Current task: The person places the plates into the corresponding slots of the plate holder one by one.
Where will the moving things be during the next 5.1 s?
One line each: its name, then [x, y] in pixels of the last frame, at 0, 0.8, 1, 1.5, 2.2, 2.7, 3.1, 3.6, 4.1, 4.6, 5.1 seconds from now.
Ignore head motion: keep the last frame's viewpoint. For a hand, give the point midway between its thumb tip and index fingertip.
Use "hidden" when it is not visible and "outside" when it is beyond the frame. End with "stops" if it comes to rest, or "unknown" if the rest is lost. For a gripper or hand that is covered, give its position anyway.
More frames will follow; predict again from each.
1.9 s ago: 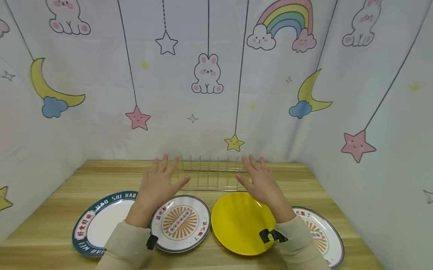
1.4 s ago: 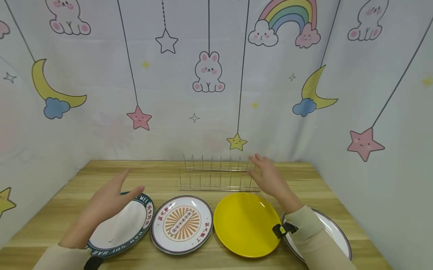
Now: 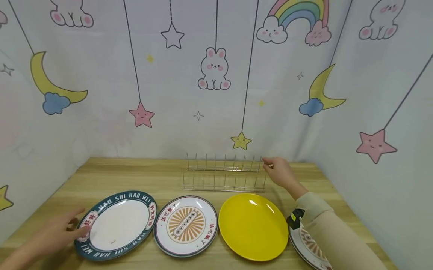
white plate with green lettered rim: [117, 224] [117, 224] [116, 223] [116, 221] [120, 196] [133, 174] [145, 163] [161, 153] [172, 151] [178, 148] [182, 148]
left hand: [90, 218] [90, 217] [91, 220] [91, 217] [89, 190] [107, 169] [117, 158] [137, 147] [152, 143] [159, 136] [167, 135]
right hand: [258, 161] [258, 165] [258, 165] [258, 165] [259, 165] [260, 170] stops

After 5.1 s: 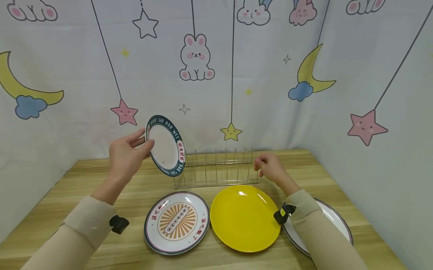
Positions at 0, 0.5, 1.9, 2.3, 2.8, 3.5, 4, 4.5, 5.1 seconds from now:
white plate with green lettered rim: [165, 146] [173, 146] [172, 158] stops
left hand: [148, 133] [160, 136] [157, 160] [146, 178] [143, 200] [152, 210] [154, 208] [155, 211] [150, 203]

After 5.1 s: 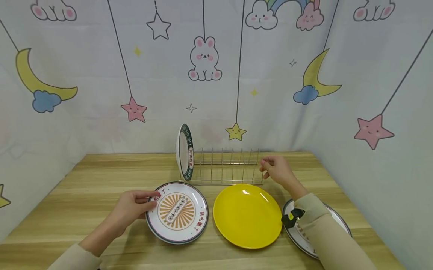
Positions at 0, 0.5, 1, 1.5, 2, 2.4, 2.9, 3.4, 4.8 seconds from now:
white plate with orange sunburst: [177, 212] [171, 214] [168, 208] [165, 201] [164, 190] [165, 183] [166, 172] [168, 164] [179, 153]
left hand: [156, 197] [151, 193] [146, 185] [142, 176] [138, 166] [139, 158] [142, 150] [146, 143] [162, 135]

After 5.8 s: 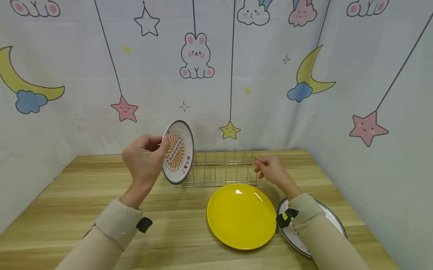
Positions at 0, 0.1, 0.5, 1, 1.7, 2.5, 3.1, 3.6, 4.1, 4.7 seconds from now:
white plate with orange sunburst: [177, 151] [179, 151] [181, 154] [184, 159] [187, 159] [186, 156] stops
left hand: [162, 139] [164, 139] [168, 142] [175, 149] [180, 153] [179, 157] [177, 160] [176, 165] [182, 174] [194, 186]

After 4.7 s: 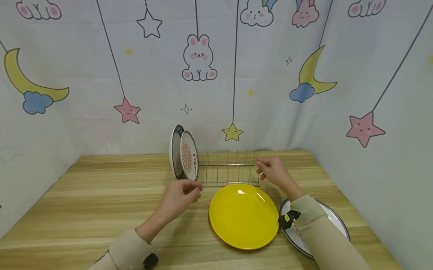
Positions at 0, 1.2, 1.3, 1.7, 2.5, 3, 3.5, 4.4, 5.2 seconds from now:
yellow plate: [244, 217] [244, 217] [244, 217] [244, 217] [244, 216] [244, 216] [244, 215] [235, 211] [223, 206]
left hand: [198, 188] [206, 196] [206, 196] [209, 199] [213, 203] [215, 203] [218, 204] [209, 196] [199, 185]

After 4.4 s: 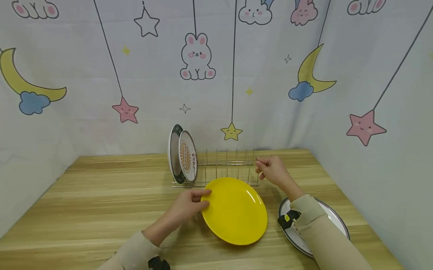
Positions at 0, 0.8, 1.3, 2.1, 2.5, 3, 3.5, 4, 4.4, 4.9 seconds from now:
yellow plate: [234, 211] [222, 206] [215, 206] [202, 196] [192, 185] [178, 171] [171, 159] [173, 153] [176, 151] [183, 153]
left hand: [207, 196] [198, 185] [192, 180] [176, 167] [165, 157] [149, 149] [143, 142] [146, 138] [151, 139] [161, 142]

